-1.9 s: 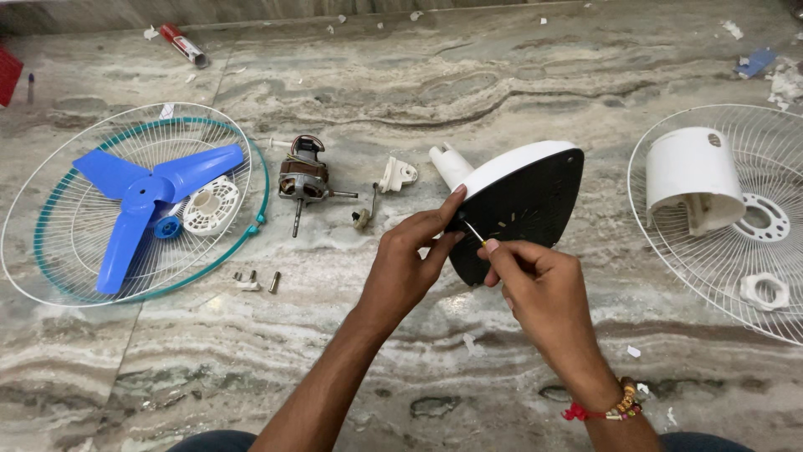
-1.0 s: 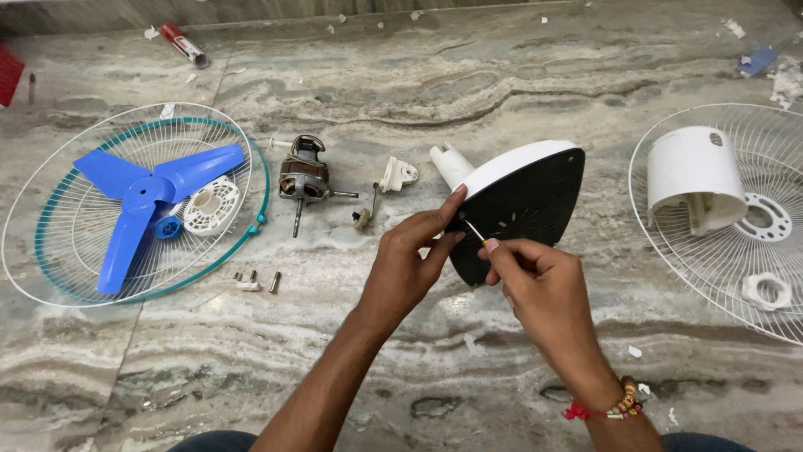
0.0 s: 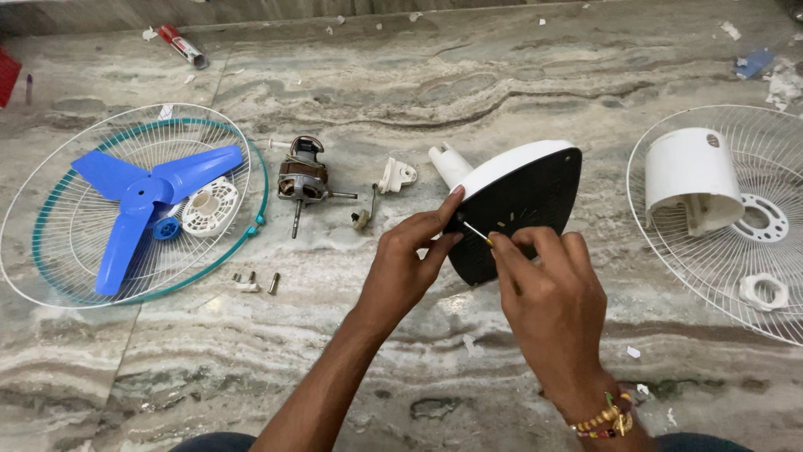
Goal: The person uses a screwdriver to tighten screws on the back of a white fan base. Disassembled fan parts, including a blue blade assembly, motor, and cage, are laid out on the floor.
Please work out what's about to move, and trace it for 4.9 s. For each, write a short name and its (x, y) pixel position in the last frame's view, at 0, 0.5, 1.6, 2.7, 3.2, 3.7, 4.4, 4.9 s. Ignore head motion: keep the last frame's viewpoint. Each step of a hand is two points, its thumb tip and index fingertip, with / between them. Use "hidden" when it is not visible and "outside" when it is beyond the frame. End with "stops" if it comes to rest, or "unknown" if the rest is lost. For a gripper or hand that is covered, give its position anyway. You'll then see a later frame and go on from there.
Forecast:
yellow-handled screwdriver: (491, 242) (488, 248) (494, 246) (502, 249) (501, 251) (499, 251) (507, 247) (500, 249)
right hand: (498, 258)/(498, 235) (486, 253)/(484, 252) (484, 256)/(495, 235) (499, 255)/(499, 238) (485, 254)/(498, 241) (494, 252)/(498, 238) (503, 245)/(508, 236) (498, 248)/(495, 248)

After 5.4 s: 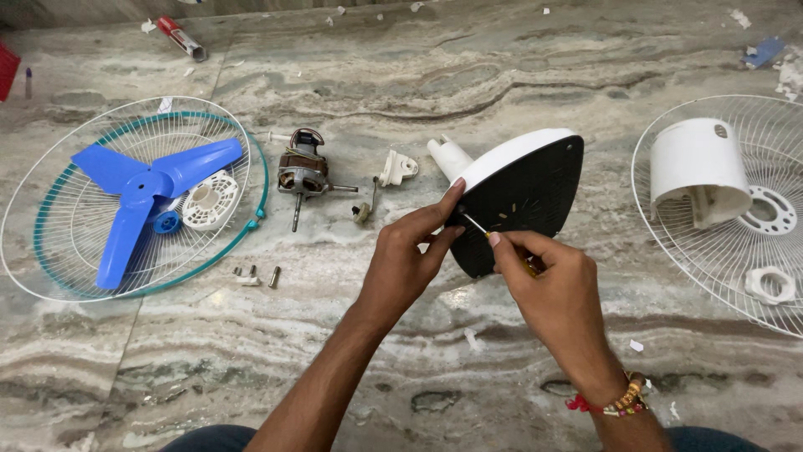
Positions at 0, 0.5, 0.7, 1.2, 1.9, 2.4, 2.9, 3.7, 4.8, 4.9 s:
white fan base with black bottom: (509, 193) (511, 192) (511, 193) (510, 195) (512, 191) (512, 189) (513, 188) (516, 192) (535, 196) (535, 196)
yellow-handled screwdriver: (499, 242) (500, 241) (499, 237) (515, 235) (505, 228) (499, 226) (494, 238) (538, 227) (603, 314) (603, 333)
small black rubber foot: (460, 208) (460, 208) (460, 208) (460, 208) (460, 208) (463, 215) (471, 216) (481, 225) (538, 305) (539, 328)
left hand: (461, 232)/(462, 179) (462, 232)/(463, 179) (461, 231)/(463, 178) (464, 234)/(465, 179) (465, 234)/(459, 176) (466, 234)/(464, 179) (464, 235)/(462, 178) (469, 232)/(470, 176) (466, 344)/(464, 324) (471, 362)/(465, 351)
right hand: (497, 243)/(497, 239) (495, 243)/(498, 239) (491, 245)/(499, 230) (515, 244)/(514, 227) (473, 223)/(484, 214) (464, 218)/(476, 213) (470, 223)/(486, 215) (493, 224)/(491, 216) (553, 308)/(542, 290) (555, 328)/(542, 309)

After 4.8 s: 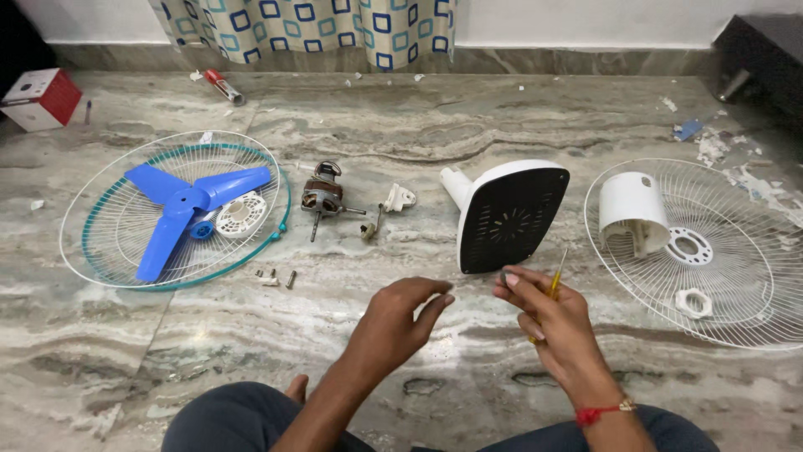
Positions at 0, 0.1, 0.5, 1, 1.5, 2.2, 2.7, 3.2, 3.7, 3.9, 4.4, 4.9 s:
yellow-handled screwdriver: (553, 288) (554, 303) (523, 280) (508, 260) (503, 252) (505, 261) (503, 255) (506, 259) (520, 255) (521, 260) (516, 264) (505, 267)
small black rubber foot: (504, 276) (506, 294) (478, 278) (466, 263) hidden hidden hidden (460, 248) (429, 251) (408, 258) hidden hidden
left hand: (451, 298)/(450, 285) (454, 311)/(450, 306) (467, 293)/(470, 269) (453, 265)/(449, 245) (458, 257)/(462, 243) (458, 260)/(465, 247) (459, 261)/(466, 246) (460, 255)/(458, 245) (433, 255)/(428, 248) (409, 264)/(403, 257) (318, 262)/(314, 258) (346, 257)/(316, 232)
right hand: (516, 283)/(510, 273) (518, 299)/(510, 289) (490, 277)/(484, 272) (477, 262)/(471, 254) (473, 255)/(463, 250) (474, 258)/(465, 256) (470, 262)/(468, 261) (474, 256)/(467, 251) (494, 246)/(486, 243) (493, 252)/(487, 249) (490, 260)/(485, 257) (480, 262)/(473, 262)

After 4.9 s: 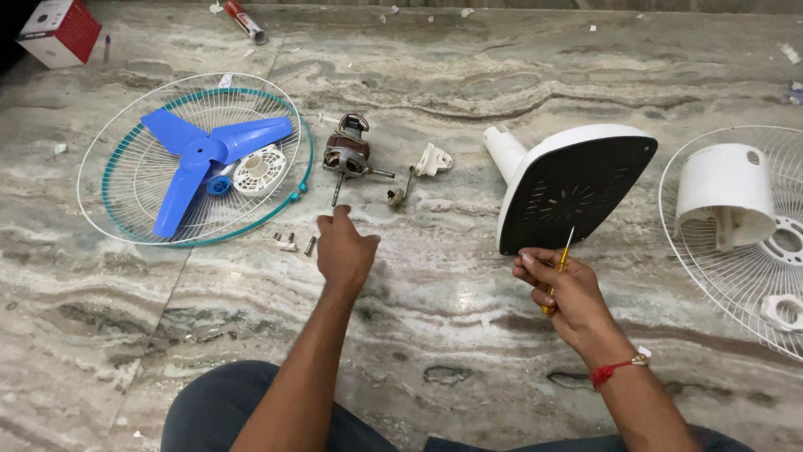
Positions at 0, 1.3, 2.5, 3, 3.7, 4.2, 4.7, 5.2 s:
white fan base with black bottom: (568, 187) (568, 187) (568, 187) (568, 187) (568, 187) (568, 187) (568, 187) (585, 177)
yellow-handled screwdriver: (560, 266) (540, 269) (548, 268) (543, 267) (552, 265) (583, 250) (597, 247) (609, 230)
left hand: (377, 238)/(346, 208) (376, 238)/(371, 238) (331, 247)/(329, 245) (338, 246)/(339, 243) (347, 237)/(330, 235) (410, 173)/(396, 160) (529, 237)/(511, 186) (553, 184)/(539, 121)
right hand: (530, 258)/(521, 255) (511, 262)/(505, 261) (516, 260)/(511, 258) (512, 261)/(506, 261) (522, 256)/(518, 256) (552, 241)/(547, 242) (582, 233)/(571, 233) (591, 237)/(592, 216)

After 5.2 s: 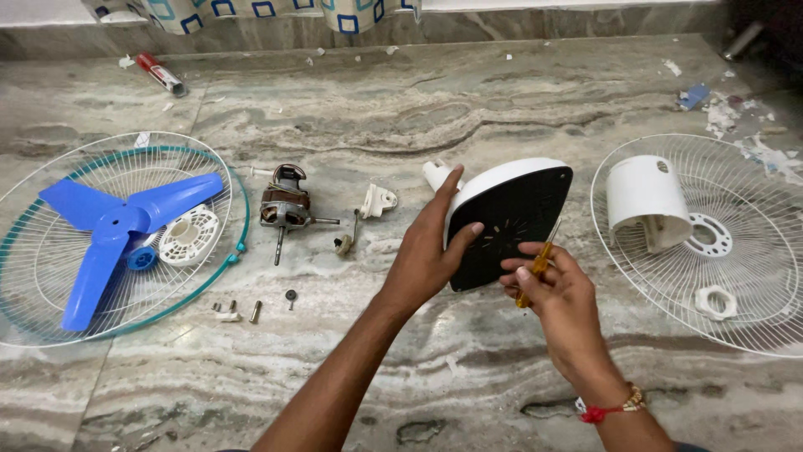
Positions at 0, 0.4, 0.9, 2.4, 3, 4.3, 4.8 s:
white fan base with black bottom: (504, 221) (483, 230) (457, 255) (481, 247) (475, 248) (478, 242) (479, 242)
yellow-handled screwdriver: (538, 264) (584, 258) (514, 289) (482, 279) (494, 272) (443, 282) (441, 283)
left hand: (477, 228)/(453, 167) (434, 255)/(429, 183) (414, 316)/(401, 232) (423, 287)/(400, 214) (421, 289)/(407, 223) (430, 287)/(424, 216) (428, 288)/(422, 216)
right hand: (523, 273)/(521, 250) (556, 256)/(557, 251) (488, 277)/(523, 222) (474, 290)/(470, 273) (489, 281)/(492, 262) (451, 291)/(436, 289) (450, 288)/(429, 293)

